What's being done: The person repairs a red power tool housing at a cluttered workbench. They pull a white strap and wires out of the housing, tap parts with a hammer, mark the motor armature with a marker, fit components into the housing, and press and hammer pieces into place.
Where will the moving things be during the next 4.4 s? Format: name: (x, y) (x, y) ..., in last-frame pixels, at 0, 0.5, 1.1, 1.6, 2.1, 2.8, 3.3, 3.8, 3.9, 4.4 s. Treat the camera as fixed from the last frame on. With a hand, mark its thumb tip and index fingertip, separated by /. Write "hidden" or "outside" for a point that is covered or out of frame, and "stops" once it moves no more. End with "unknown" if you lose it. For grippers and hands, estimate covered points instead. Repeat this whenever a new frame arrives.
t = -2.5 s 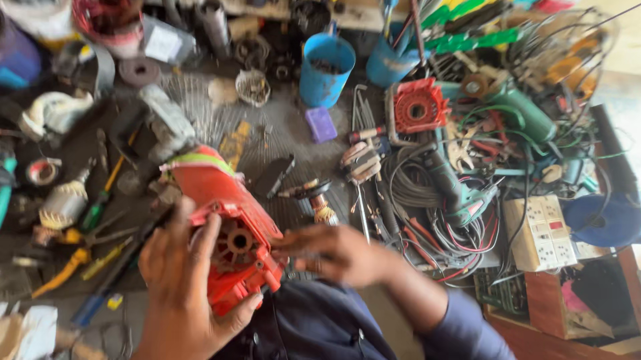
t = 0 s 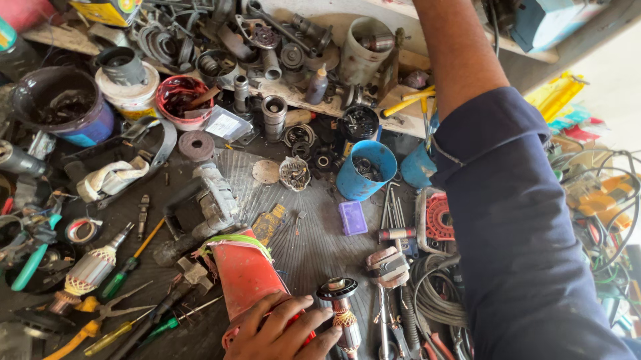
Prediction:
red power tool housing: (255, 300) (257, 297) (259, 297) (260, 307) (269, 347) (256, 336) stops
motor stator coil with wires: (388, 266) (388, 266) (388, 266) (388, 266) (389, 266) outside outside outside outside outside
black trigger switch: hidden hidden (424, 58) (342, 256) stops
left hand: (328, 335)/(333, 322) (327, 333)/(331, 320) outside/(333, 324) outside/(331, 334) outside outside outside outside outside outside

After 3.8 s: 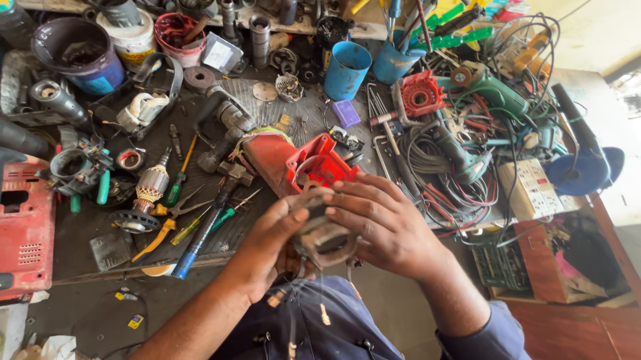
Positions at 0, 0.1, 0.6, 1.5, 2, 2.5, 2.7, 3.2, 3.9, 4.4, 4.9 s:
red power tool housing: (302, 168) (302, 168) (302, 168) (302, 168) (302, 168) (302, 168) (302, 168) (302, 168) (302, 168) (302, 168) (311, 156)
motor stator coil with wires: (324, 230) (341, 226) (368, 159) (366, 153) (353, 158) (350, 160) (347, 167) (392, 107) (350, 149) (334, 157) (329, 162)
left hand: (297, 211)/(322, 198) (313, 204)/(326, 193) (336, 170)/(324, 142) (293, 170)/(290, 160) (286, 193)/(223, 142) (322, 136)/(309, 137) (354, 84)/(340, 83) (400, 199)/(369, 133) (359, 181)/(314, 134) (339, 193)/(314, 134) (337, 198)/(313, 151)
right hand: (348, 246)/(334, 210) (351, 243)/(342, 199) (352, 195)/(360, 151) (342, 196)/(351, 153) (340, 195)/(346, 151) (339, 196)/(343, 150) (335, 202)/(344, 152) (366, 145)/(376, 113) (370, 182)/(360, 119) (343, 195)/(323, 151) (361, 170)/(341, 145)

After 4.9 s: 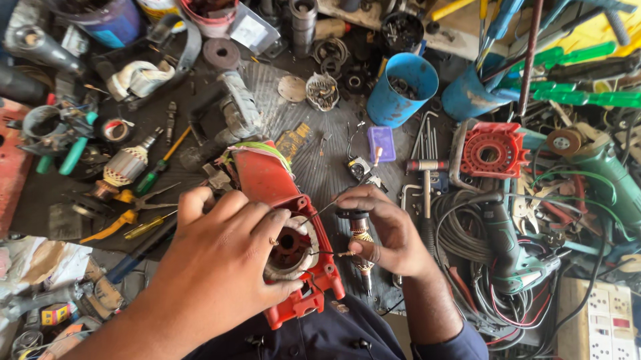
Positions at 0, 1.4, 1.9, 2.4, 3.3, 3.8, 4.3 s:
red power tool housing: (285, 215) (294, 201) (299, 203) (267, 226) (231, 231) (234, 226) (233, 225)
motor stator coil with wires: (290, 247) (291, 253) (293, 252) (293, 245) (279, 254) stops
left hand: (293, 288)/(284, 216) (298, 290)/(283, 218) (297, 289)/(286, 214) (231, 248)/(199, 192) (267, 273)/(245, 215) stops
right hand: (350, 252)/(339, 206) (331, 256)/(321, 227) (334, 255)/(323, 225) (335, 283)/(327, 202) (308, 286)/(274, 222) (305, 283)/(271, 232) (300, 288)/(274, 236)

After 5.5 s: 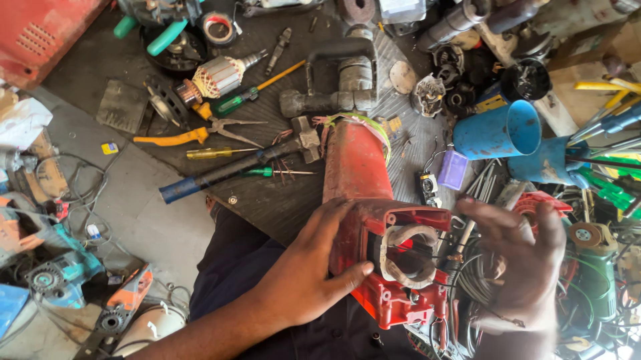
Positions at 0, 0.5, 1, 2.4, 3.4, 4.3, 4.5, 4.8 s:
red power tool housing: (373, 220) (385, 224) (387, 223) (410, 210) (399, 215) (374, 217) stops
motor stator coil with wires: (409, 256) (396, 260) (389, 262) (394, 261) (393, 255) (374, 254) (384, 253) (382, 252)
left hand: (367, 269)/(345, 200) (360, 271)/(348, 196) (359, 279)/(350, 206) (373, 291)/(397, 223) (346, 292)/(376, 251) (352, 254)/(352, 198) (361, 254)/(362, 198) (363, 249)/(369, 197)
right hand: (460, 307)/(533, 202) (442, 263)/(405, 198) (427, 270)/(392, 204) (432, 248)/(396, 197) (423, 259)/(387, 197) (403, 257)/(370, 200) (416, 249)/(375, 197) (414, 247)/(377, 196)

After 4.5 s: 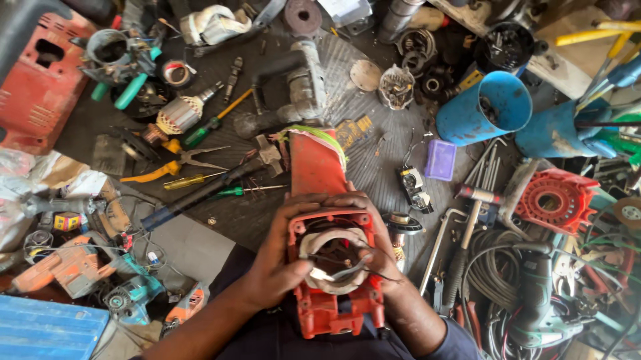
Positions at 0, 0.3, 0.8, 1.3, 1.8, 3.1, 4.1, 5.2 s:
red power tool housing: (329, 225) (328, 224) (329, 231) (325, 233) (329, 233) (328, 227) (323, 234) (326, 249)
left hand: (305, 264)/(313, 207) (310, 258)/(319, 204) (313, 258)/(324, 208) (314, 263)/(333, 208) (323, 265)/(330, 214) (321, 262)/(331, 207) (159, 180)/(252, 201) (330, 250)/(317, 214)
right hand: (364, 253)/(336, 203) (368, 251)/(341, 201) (365, 259)/(345, 208) (367, 263)/(354, 208) (359, 269)/(357, 241) (359, 253)/(365, 230) outside/(404, 289) (322, 295)/(351, 264)

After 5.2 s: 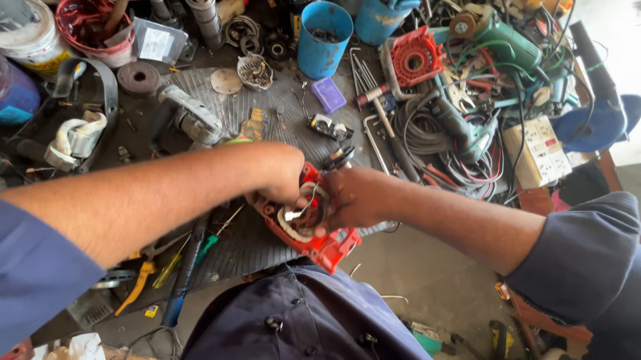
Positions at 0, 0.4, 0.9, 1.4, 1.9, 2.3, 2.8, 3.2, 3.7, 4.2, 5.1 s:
red power tool housing: (298, 210) (291, 208) (281, 190) (281, 196) (280, 198) (278, 197) (292, 212) (294, 207) (300, 214) (290, 217) (273, 203)
motor stator coil with wires: (303, 212) (305, 219) (320, 230) (327, 236) (325, 237) (320, 232) (306, 217) (303, 209) (302, 213) (298, 227) hidden
left hand: (303, 210)/(274, 197) (303, 215)/(289, 193) (299, 209)/(297, 188) (303, 204)/(301, 195) (303, 204)/(302, 195) (298, 196)/(297, 186) (289, 188)/(290, 169) (285, 196)/(280, 178) (308, 183)/(328, 155) (296, 208)/(305, 194) (315, 208)/(319, 210)
right hand: (320, 238)/(324, 205) (325, 242)/(333, 204) (336, 236)/(340, 200) (345, 242)/(344, 206) (345, 242)/(341, 203) (341, 244)/(337, 210) (313, 237)/(331, 187) (316, 230)/(331, 176) (313, 233)/(318, 205) (316, 243)/(330, 225) (339, 262)/(334, 227)

